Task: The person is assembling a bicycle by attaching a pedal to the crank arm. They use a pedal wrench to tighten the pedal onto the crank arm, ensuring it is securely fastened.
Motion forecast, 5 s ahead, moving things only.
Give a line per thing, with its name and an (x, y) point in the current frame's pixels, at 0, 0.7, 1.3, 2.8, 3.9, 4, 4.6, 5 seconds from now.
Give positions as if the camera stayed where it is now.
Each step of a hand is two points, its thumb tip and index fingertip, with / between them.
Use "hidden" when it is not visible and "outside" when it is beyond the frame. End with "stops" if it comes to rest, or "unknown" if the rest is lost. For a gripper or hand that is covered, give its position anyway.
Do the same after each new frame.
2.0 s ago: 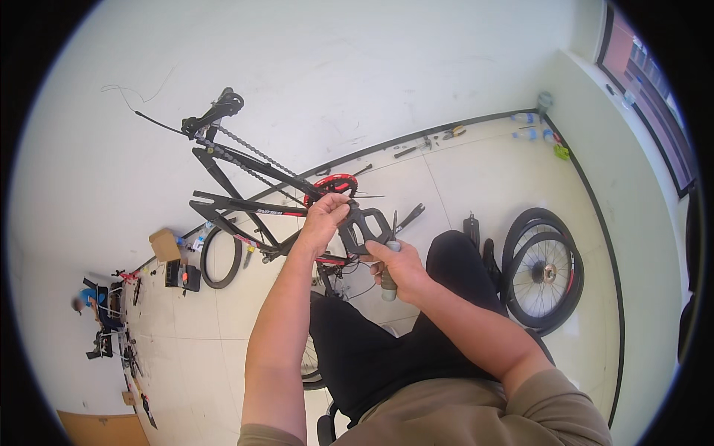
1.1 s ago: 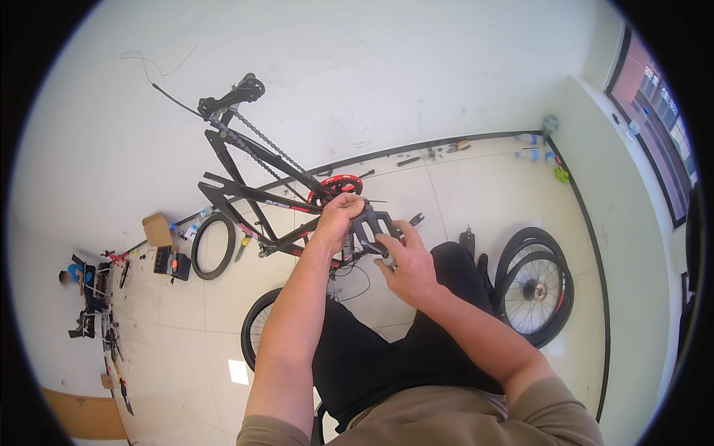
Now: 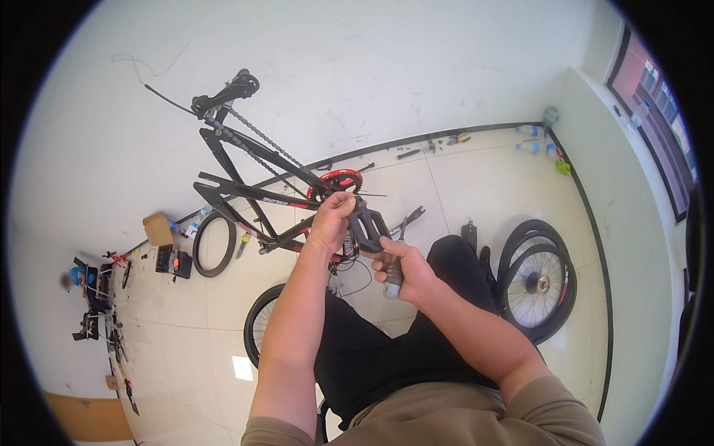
black bicycle pedal: (368, 230) (372, 227) (364, 231) (370, 231) (371, 232) (370, 231) (374, 228) (382, 226)
gray-handled screwdriver: (395, 268) (392, 246) (400, 246) (387, 261) (403, 266) (403, 266) (385, 255) (403, 249)
right hand: (381, 242)/(372, 244) (371, 247)/(378, 236) (376, 248)/(391, 230) (374, 265)/(381, 235) (398, 235)/(393, 243) (397, 235)/(393, 243) (377, 258)/(384, 231) (382, 243)/(387, 238)

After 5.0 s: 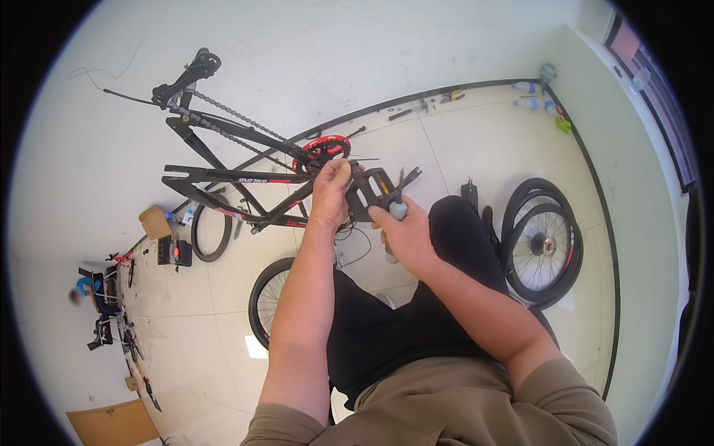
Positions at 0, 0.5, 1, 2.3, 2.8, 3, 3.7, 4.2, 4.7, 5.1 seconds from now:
black bicycle pedal: (373, 193) (367, 196) stops
gray-handled screwdriver: (397, 216) (395, 237) (387, 219) (390, 218) (375, 225) (380, 222) (372, 226) (388, 236) (392, 239) (394, 232)
right hand: (374, 211)/(379, 205) (385, 201)/(374, 212) (369, 222)/(382, 200) (362, 220)/(370, 203) (361, 230)/(364, 203) (357, 226)/(365, 198) (364, 229)/(364, 206) (375, 210)/(369, 210) (383, 206)/(376, 213) (377, 235)/(387, 199)

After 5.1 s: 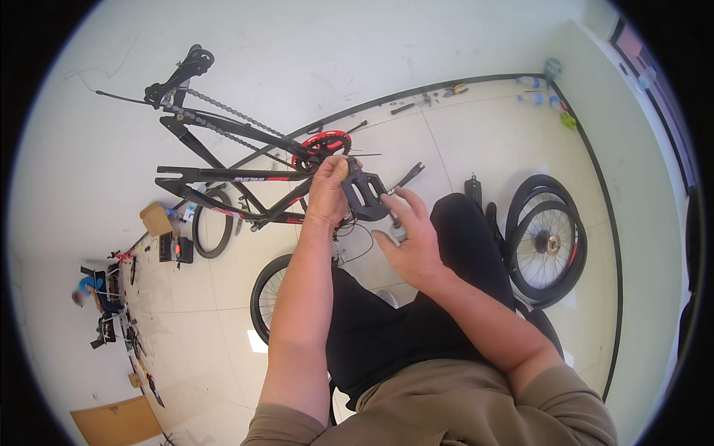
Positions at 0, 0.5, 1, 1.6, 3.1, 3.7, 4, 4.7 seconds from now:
black bicycle pedal: (365, 195) (376, 193) (373, 192) (379, 189) (388, 190) (403, 179) (403, 180) (379, 197)
gray-handled screwdriver: (397, 231) (404, 223) (401, 238) (411, 218) (417, 227) (431, 189) (424, 197) (412, 235)
left hand: (345, 159)/(348, 158) (352, 160)/(354, 159) (348, 156)/(357, 152) (356, 155)/(370, 166) (366, 158)/(373, 167) (375, 145)/(384, 158) (382, 143)/(390, 151) (354, 155)/(371, 162)
right hand: (379, 234)/(390, 197) (379, 209)/(386, 206) (395, 200)/(379, 204) (387, 216)/(404, 194) (399, 202)/(403, 197) (407, 195)/(416, 177) (411, 199)/(414, 178) (393, 206)/(397, 205)

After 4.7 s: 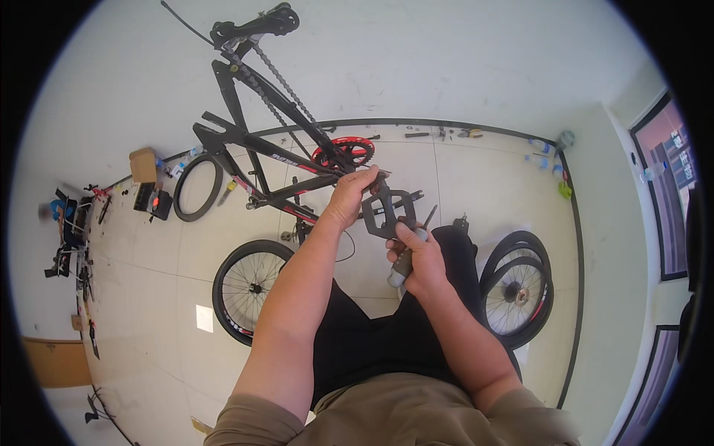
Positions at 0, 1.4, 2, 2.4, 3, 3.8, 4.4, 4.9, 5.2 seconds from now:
gray-handled screwdriver: (408, 255) (416, 244) (408, 254) (401, 254) (401, 255) (405, 239) (403, 256) (397, 262) (400, 261)
left hand: (375, 166)/(387, 177) (376, 166)/(384, 178) (374, 184)/(385, 168) (367, 204)/(378, 167) (390, 194)/(382, 173) (385, 197)/(381, 177) (368, 185)/(376, 168) (383, 203)/(383, 171) (388, 195)/(383, 172)
right hand: (400, 224)/(401, 224) (403, 218)/(407, 220) (408, 218)/(397, 221) (403, 217)/(391, 221) (402, 218)/(390, 223) (385, 230)/(394, 226) (405, 220)/(398, 226) (401, 224)/(386, 228) (404, 221)/(387, 226)

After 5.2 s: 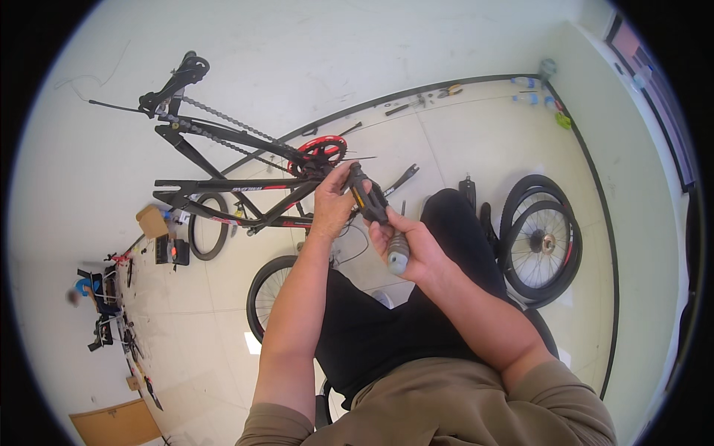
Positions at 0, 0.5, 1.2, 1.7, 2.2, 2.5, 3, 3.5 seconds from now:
gray-handled screwdriver: (398, 248) (392, 225) (401, 244) (401, 246) (400, 224) (405, 232) (401, 244) (402, 248)
left hand: (369, 185)/(358, 164) (370, 185)/(358, 165) (348, 197)/(355, 164) (363, 190)/(354, 162) (370, 191)/(362, 164) (343, 185)/(356, 164) (359, 195)/(356, 164) (363, 188)/(359, 165)
right hand: (390, 207)/(375, 216) (374, 228)/(385, 204) (390, 208)/(382, 215) (393, 208)/(376, 213) (379, 224)/(389, 209) (388, 208)/(391, 209) (393, 207)/(376, 210) (387, 213)/(384, 212)

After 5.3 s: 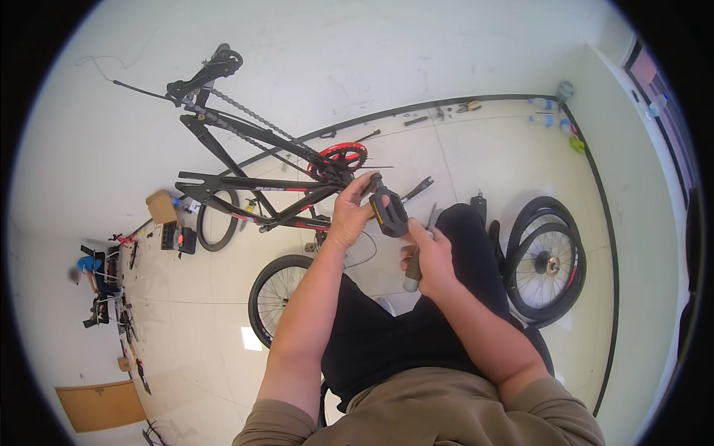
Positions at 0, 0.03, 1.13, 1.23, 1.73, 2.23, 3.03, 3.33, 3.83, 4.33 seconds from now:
gray-handled screwdriver: (418, 256) (422, 252) (415, 254) (415, 254) (418, 234) (414, 251) (419, 258) (418, 237) (418, 255) (415, 259)
left hand: (388, 200)/(378, 174) (388, 200)/(379, 174) (378, 200)/(380, 173) (384, 199)/(380, 173) (389, 197)/(382, 174) (367, 195)/(379, 171) (390, 197)/(382, 175) (393, 199)/(385, 175) (368, 199)/(377, 174) (387, 201)/(378, 174)
right hand: (407, 227)/(405, 227) (406, 229)/(409, 225) (417, 215)/(399, 217) (416, 215)/(398, 217) (398, 233)/(412, 215) (403, 220)/(403, 222) (415, 220)/(411, 225) (397, 236)/(411, 218) (413, 217)/(406, 224) (412, 219)/(396, 221)

